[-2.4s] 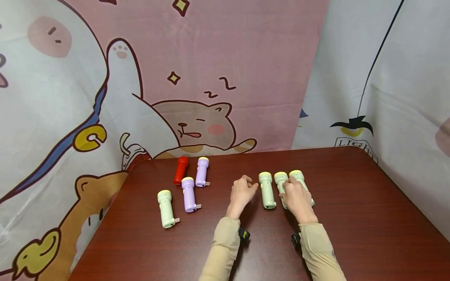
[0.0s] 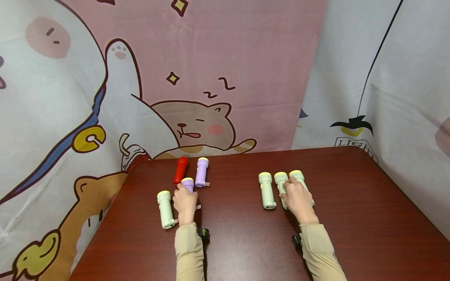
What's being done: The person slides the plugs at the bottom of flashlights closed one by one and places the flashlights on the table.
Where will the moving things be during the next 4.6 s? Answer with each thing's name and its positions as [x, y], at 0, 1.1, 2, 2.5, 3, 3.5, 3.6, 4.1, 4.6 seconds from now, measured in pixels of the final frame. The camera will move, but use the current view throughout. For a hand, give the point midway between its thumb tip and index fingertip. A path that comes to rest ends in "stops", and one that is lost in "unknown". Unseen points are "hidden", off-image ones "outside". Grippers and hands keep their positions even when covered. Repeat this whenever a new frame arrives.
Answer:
purple flashlight: [188, 194] [189, 195] [193, 191] [197, 189] [206, 188] [214, 187] [215, 187] [221, 186] [224, 185]
left hand: [190, 191] [190, 193] [193, 189] [198, 185] [206, 184] [214, 184] [216, 184] [221, 182] [225, 181]

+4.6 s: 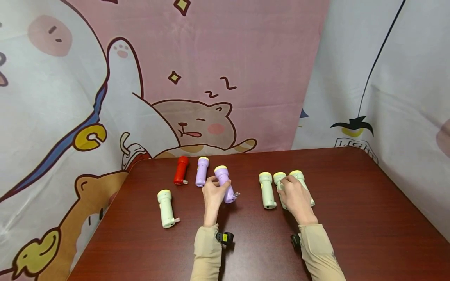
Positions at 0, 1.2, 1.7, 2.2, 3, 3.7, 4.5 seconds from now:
purple flashlight: [225, 184] [234, 182] stops
left hand: [226, 180] [234, 178] stops
right hand: [283, 187] [251, 189] [247, 191] stops

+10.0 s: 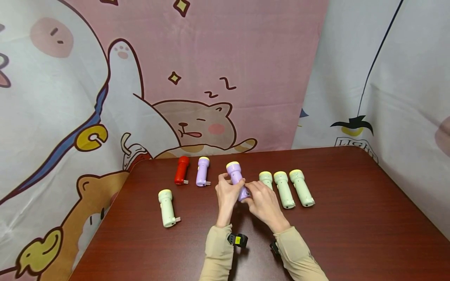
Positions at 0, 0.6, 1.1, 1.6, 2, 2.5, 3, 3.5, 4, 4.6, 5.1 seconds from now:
purple flashlight: [238, 182] [238, 182] [239, 182] [239, 182] [241, 182] [246, 187] [250, 191] stops
left hand: [239, 178] [239, 178] [240, 177] [240, 177] [241, 178] [248, 183] [253, 187] stops
right hand: [247, 194] [247, 194] [247, 195] [256, 194] [263, 194] [267, 195] stops

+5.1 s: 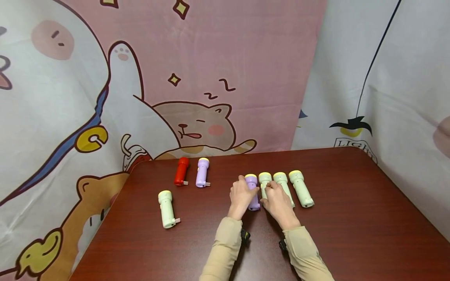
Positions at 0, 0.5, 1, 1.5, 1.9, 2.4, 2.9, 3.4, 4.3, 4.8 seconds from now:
purple flashlight: [202, 173] [202, 173] [202, 173] [202, 173] [202, 173] [203, 172] [202, 172] [203, 173] [208, 175] [214, 176]
left hand: [254, 186] [245, 181] [227, 173] [210, 168] [206, 170] [203, 172] [203, 173] [204, 174] [211, 176] [216, 175]

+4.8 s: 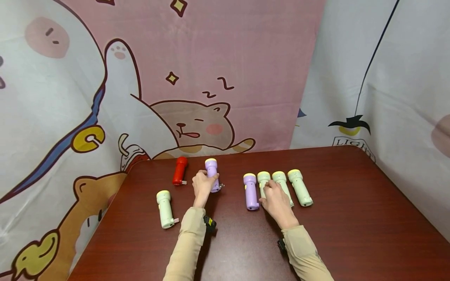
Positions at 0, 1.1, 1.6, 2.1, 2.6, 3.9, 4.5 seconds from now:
purple flashlight: [212, 176] [218, 176] [222, 178] [226, 178] [230, 178] [234, 179] [234, 179]
left hand: [215, 174] [220, 175] [224, 176] [229, 177] [232, 178] [237, 179] [237, 178]
right hand: [265, 197] [265, 197] [263, 194] [253, 189] [243, 191] stops

